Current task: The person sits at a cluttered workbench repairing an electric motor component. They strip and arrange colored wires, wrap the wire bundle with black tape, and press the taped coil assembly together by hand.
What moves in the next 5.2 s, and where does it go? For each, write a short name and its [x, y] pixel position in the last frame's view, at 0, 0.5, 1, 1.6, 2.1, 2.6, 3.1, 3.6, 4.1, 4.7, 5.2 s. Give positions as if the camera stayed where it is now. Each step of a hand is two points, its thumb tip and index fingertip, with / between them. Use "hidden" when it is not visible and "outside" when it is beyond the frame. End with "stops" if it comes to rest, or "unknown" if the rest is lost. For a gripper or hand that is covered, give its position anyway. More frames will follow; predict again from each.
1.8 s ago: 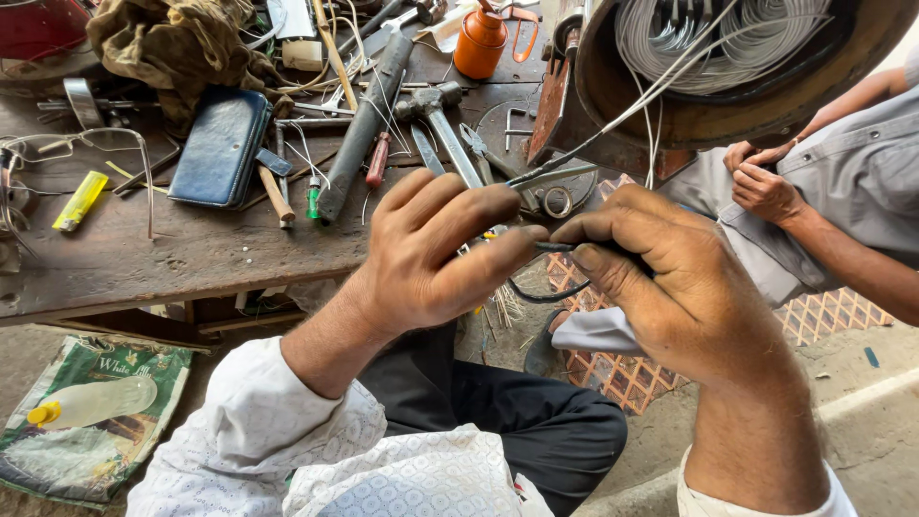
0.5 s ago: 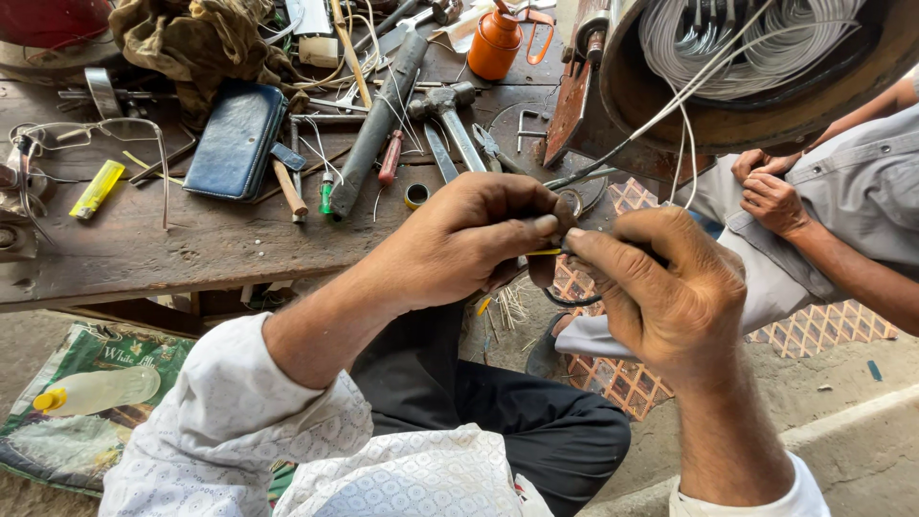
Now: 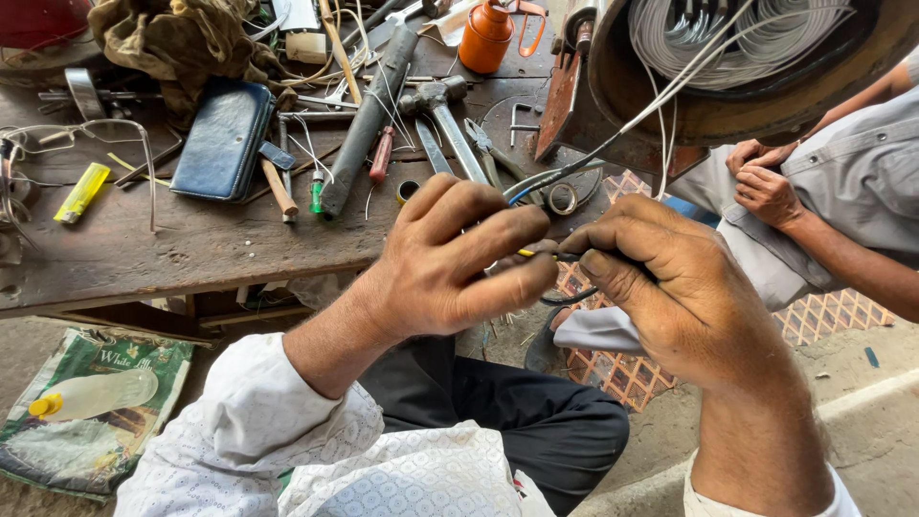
black electrical tape roll: [561, 198] [561, 198] [561, 198] [557, 202] [563, 296] [559, 327] [545, 337] [538, 367] [795, 263] [595, 289] [560, 252]
bundle of colored motor lead wires: [560, 256] [562, 252] [565, 244] [523, 236] [523, 236] [523, 236] [523, 236] [523, 236] [553, 234] [553, 255] [565, 254]
left hand: [548, 272]/[553, 259] [541, 271]/[552, 236] [536, 258]/[541, 227] [468, 303]/[456, 263] [524, 315]/[526, 282] [535, 338]/[544, 307] [523, 312]/[530, 314] [500, 353]/[502, 349] [529, 265]/[538, 202] [489, 259]/[509, 208] [531, 225]/[540, 175]
right hand: [582, 265]/[571, 250] [582, 256]/[575, 240] [626, 252]/[647, 229] [535, 221]/[557, 204] [552, 319]/[562, 308] [535, 351]/[554, 333] [533, 364]/[550, 344] [537, 401]/[538, 372] [814, 330]/[758, 277] [592, 319]/[589, 291] [556, 286]/[556, 260]

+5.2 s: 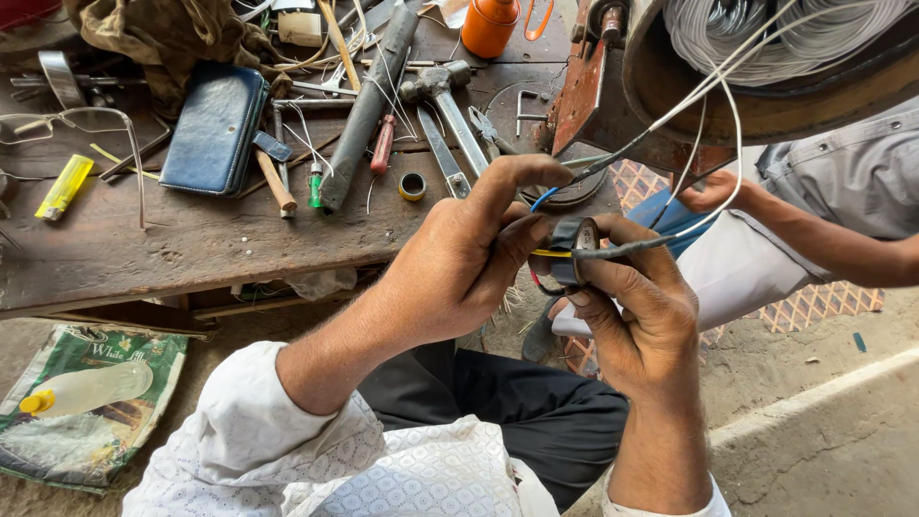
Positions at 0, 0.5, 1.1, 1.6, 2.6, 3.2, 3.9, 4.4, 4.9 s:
black electrical tape roll: [573, 250] [567, 279] [565, 311] [588, 227] [566, 315] [544, 240] [573, 288] [534, 310] [583, 258]
bundle of colored motor lead wires: [582, 254] [587, 268] [578, 266] [596, 264] [566, 269] [573, 270] [577, 273] [551, 267] [532, 241]
left hand: [546, 224]/[557, 171] [565, 260]/[554, 234] [541, 276]/[564, 244] [523, 293]/[551, 258] [540, 269]/[544, 246] [510, 304]/[537, 270] [544, 288]/[554, 266] [495, 304]/[530, 244] [506, 275]/[524, 248]
right hand: [569, 286]/[569, 258] [568, 316]/[573, 281] [562, 360]/[560, 333] [560, 263]/[639, 226] [577, 287]/[568, 263] [537, 282]/[606, 214] [581, 284]/[576, 241] [591, 325]/[561, 286] [563, 233]/[543, 212]

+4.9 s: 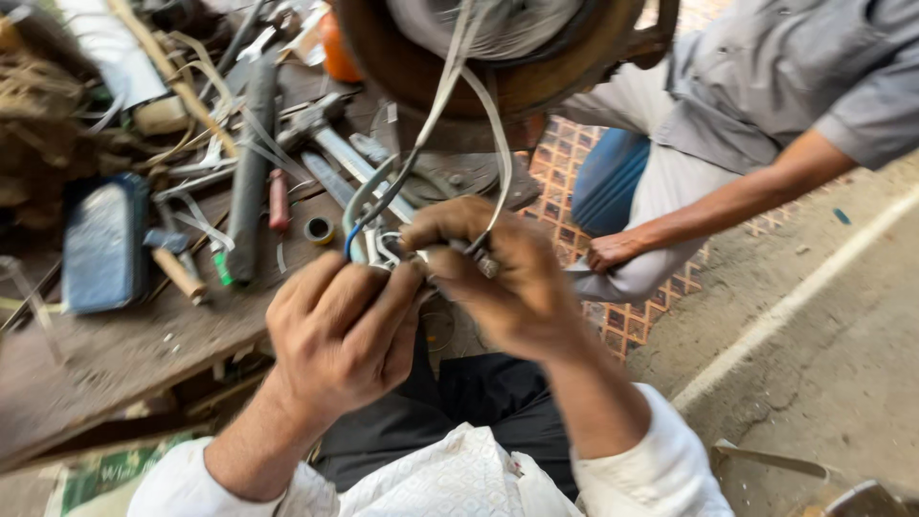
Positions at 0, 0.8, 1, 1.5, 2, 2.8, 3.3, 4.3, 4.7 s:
black electrical tape roll: [462, 258] [457, 315] [420, 308] [421, 270] [421, 232] [397, 200] [420, 279] hidden hidden
bundle of colored motor lead wires: [409, 258] [431, 273] [423, 260] [392, 205] [401, 204] [416, 218] [400, 252] [397, 241] [392, 270]
left hand: [411, 294]/[415, 264] [409, 287]/[404, 260] [382, 287]/[402, 244] [410, 246]/[411, 229] [380, 224]/[387, 212] [384, 262]/[396, 237] [373, 275]/[380, 255] [386, 279]/[390, 249] [368, 301]/[378, 267]
right hand: [432, 243]/[412, 227] [445, 292]/[443, 275] [476, 306]/[431, 291] [413, 194]/[398, 180] [415, 210]/[410, 195] [383, 239]/[431, 171] [424, 261]/[407, 242] [390, 240]/[374, 211] [398, 300]/[396, 250]

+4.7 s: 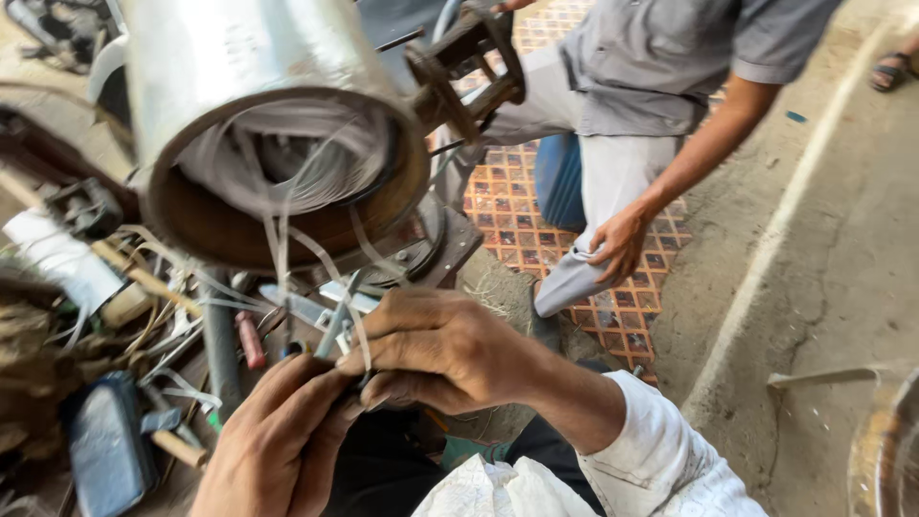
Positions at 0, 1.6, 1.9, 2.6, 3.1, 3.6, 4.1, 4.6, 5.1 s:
black electrical tape roll: hidden [364, 403] [363, 404] [362, 406] [362, 407] [350, 407] [338, 407] [351, 380] [323, 415]
bundle of colored motor lead wires: [359, 378] [313, 370] [310, 365] [299, 347] [325, 349] [313, 360] [325, 353] [317, 375] [307, 355]
left hand: [353, 409]/[350, 374] [298, 395]/[298, 362] unknown
right hand: [368, 408]/[348, 366] [342, 400]/[331, 376] unknown

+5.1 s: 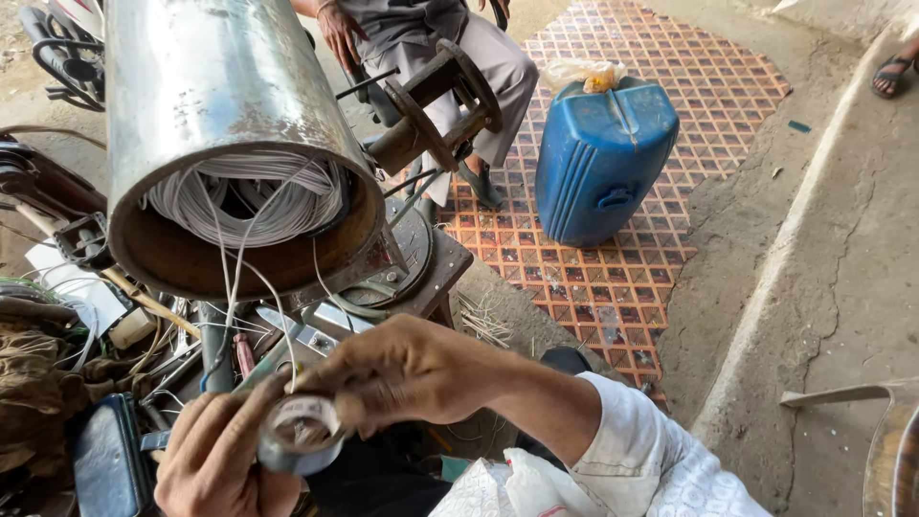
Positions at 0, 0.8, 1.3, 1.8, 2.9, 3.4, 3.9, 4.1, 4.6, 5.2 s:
black electrical tape roll: [302, 434] [404, 348] [345, 337] [408, 347] hidden hidden hidden [323, 435] [257, 392] [339, 360]
bundle of colored motor lead wires: [287, 375] [355, 344] [300, 332] [363, 337] [268, 411] [262, 376] [258, 350] [258, 429] [237, 437] [321, 380]
left hand: [291, 413]/[275, 370] [346, 374]/[334, 353] [376, 381]/[351, 361] [357, 365]/[337, 339] [331, 439]/[288, 425] unknown
right hand: [344, 410]/[305, 399] [384, 321]/[370, 322] [359, 335]/[343, 303] [408, 311]/[386, 312] [348, 401]/[301, 381] unknown

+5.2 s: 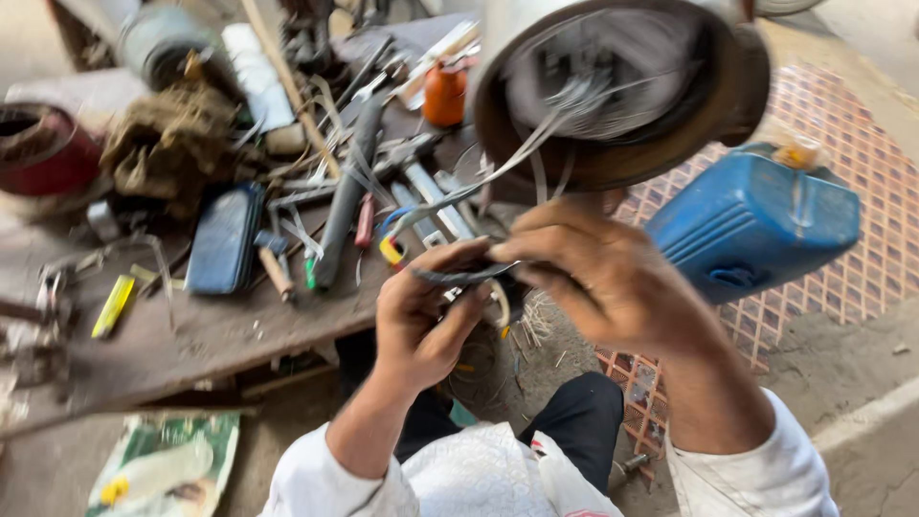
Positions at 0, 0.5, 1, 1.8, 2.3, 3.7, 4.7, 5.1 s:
black electrical tape roll: [467, 269] [490, 312] [474, 245] [472, 332] [462, 256] [490, 258] [504, 330] [530, 283]
bundle of colored motor lead wires: [452, 277] [448, 289] [428, 288] [428, 305] [421, 288] [446, 278] [463, 296] [486, 267]
left hand: [481, 294]/[479, 247] [489, 303]/[504, 293] [482, 310]/[438, 222] [467, 320]/[479, 299] [457, 307]/[428, 231] [476, 312]/[432, 212] [488, 316]/[499, 295] [504, 286]/[512, 287]
right hand: [511, 277]/[504, 254] [518, 281]/[507, 261] [495, 274]/[511, 257] [505, 296]/[478, 275] [489, 296]/[504, 264] [505, 286]/[517, 260] [531, 295]/[501, 279] [536, 287]/[542, 262]

